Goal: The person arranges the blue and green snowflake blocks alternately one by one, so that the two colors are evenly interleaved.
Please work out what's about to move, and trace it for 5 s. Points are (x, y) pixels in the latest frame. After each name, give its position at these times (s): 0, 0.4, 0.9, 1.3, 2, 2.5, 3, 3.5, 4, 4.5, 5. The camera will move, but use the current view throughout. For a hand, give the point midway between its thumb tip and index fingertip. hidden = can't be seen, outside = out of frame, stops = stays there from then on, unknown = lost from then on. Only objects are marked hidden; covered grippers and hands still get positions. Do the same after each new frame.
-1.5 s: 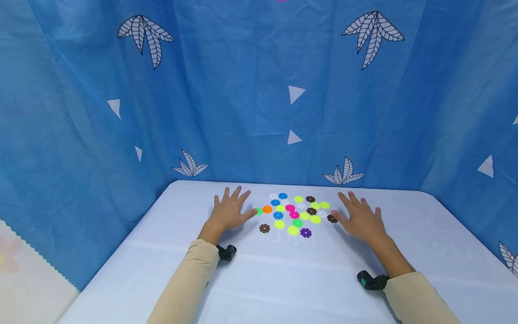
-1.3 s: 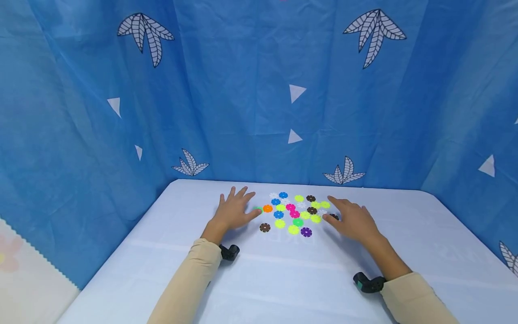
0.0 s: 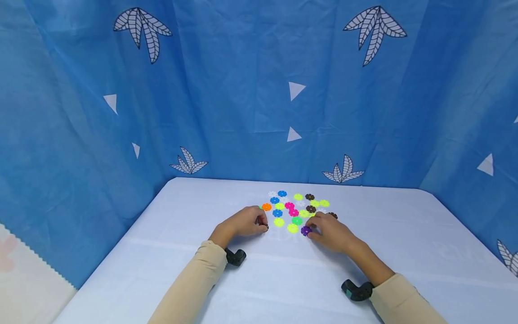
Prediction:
brown snowflake block: (264, 226) (264, 228) (271, 228) (280, 223) (284, 225) (285, 224) (285, 225) (284, 225) (284, 230) stops
purple snowflake block: (306, 230) (307, 230) (307, 227) (298, 224) (293, 224) stops
left hand: (266, 230) (265, 232) (271, 228) (281, 225) (286, 229) stops
right hand: (307, 235) (308, 234) (309, 228) (302, 228) (297, 229) (298, 227) (297, 229) (296, 229) (296, 229) (323, 220) (335, 220)

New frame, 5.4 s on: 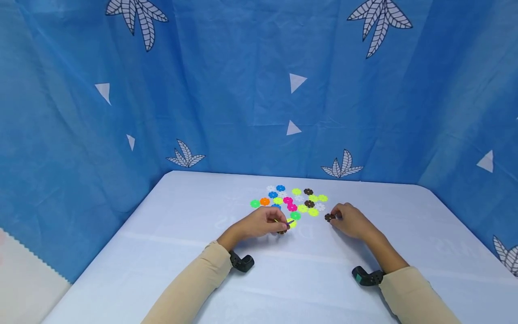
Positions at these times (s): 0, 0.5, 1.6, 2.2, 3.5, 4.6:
brown snowflake block: (329, 217) (315, 220) (299, 227) (299, 228) (291, 213) (291, 213)
neon yellow snowflake block: (292, 224) (292, 224) (292, 224) (292, 224) (292, 223) (301, 219)
right hand: (332, 220) (319, 220) (301, 227) (299, 226) (292, 224) (304, 219)

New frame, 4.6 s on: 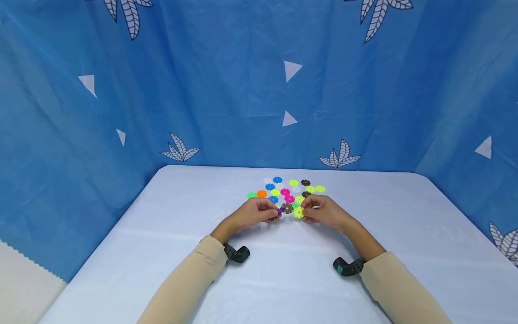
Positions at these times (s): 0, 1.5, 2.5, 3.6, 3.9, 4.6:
brown snowflake block: hidden (275, 227) (274, 237) stops
purple snowflake block: (280, 211) (280, 215) (278, 227) stops
brown snowflake block: (287, 208) (285, 211) (283, 222) stops
neon yellow snowflake block: (299, 212) (293, 210) (290, 220) stops
right hand: (301, 213) (296, 213) (294, 222) (293, 224) (303, 214) (319, 200)

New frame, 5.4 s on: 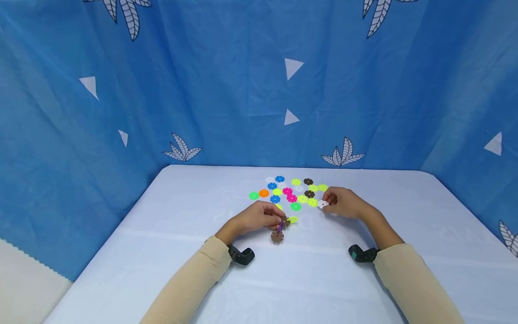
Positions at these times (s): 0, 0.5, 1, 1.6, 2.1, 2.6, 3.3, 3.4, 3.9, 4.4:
white snowflake block: (322, 204) (308, 215) (302, 219) (301, 221) (300, 222) (301, 220) stops
green snowflake block: (295, 206) (295, 206) (295, 206) (295, 206) (295, 206) (295, 206) (295, 207) (296, 208) (309, 216) (314, 215)
right hand: (324, 208) (309, 219) (303, 224) (301, 225) (300, 227) (304, 215) (297, 210) (299, 211) (311, 219) (316, 218)

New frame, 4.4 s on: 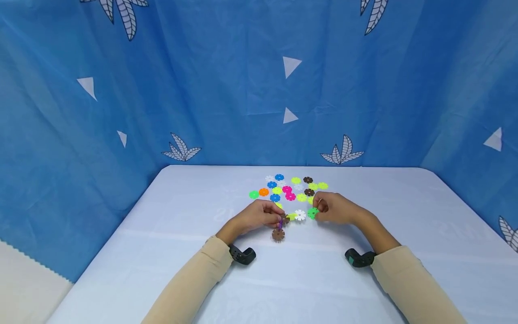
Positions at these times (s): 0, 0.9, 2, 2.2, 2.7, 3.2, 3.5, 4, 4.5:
brown snowflake block: (278, 235) (279, 234) (278, 248) stops
purple snowflake block: (280, 225) (280, 225) (278, 239) stops
brown snowflake block: (285, 220) (284, 218) (277, 230) stops
neon yellow snowflake block: (291, 217) (290, 215) (282, 224) stops
white snowflake block: (300, 215) (297, 214) (289, 221) stops
green snowflake block: (313, 213) (306, 216) (298, 220) stops
right hand: (316, 216) (311, 219) (303, 224) (302, 224) (301, 226) (310, 212) (318, 198) (315, 205) (317, 206)

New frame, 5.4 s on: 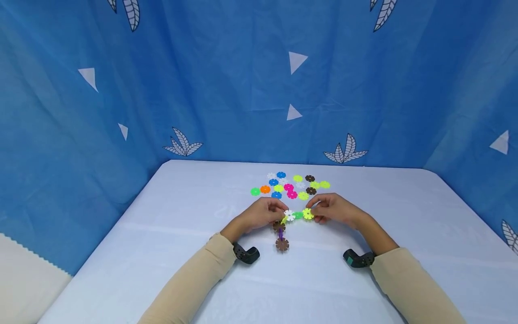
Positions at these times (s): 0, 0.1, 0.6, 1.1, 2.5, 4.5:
neon yellow snowflake block: (325, 184) (325, 184) (325, 184) (325, 184) (326, 185) (328, 206)
right hand: (309, 212) (308, 213) (310, 212) (309, 213) (321, 188) (331, 206)

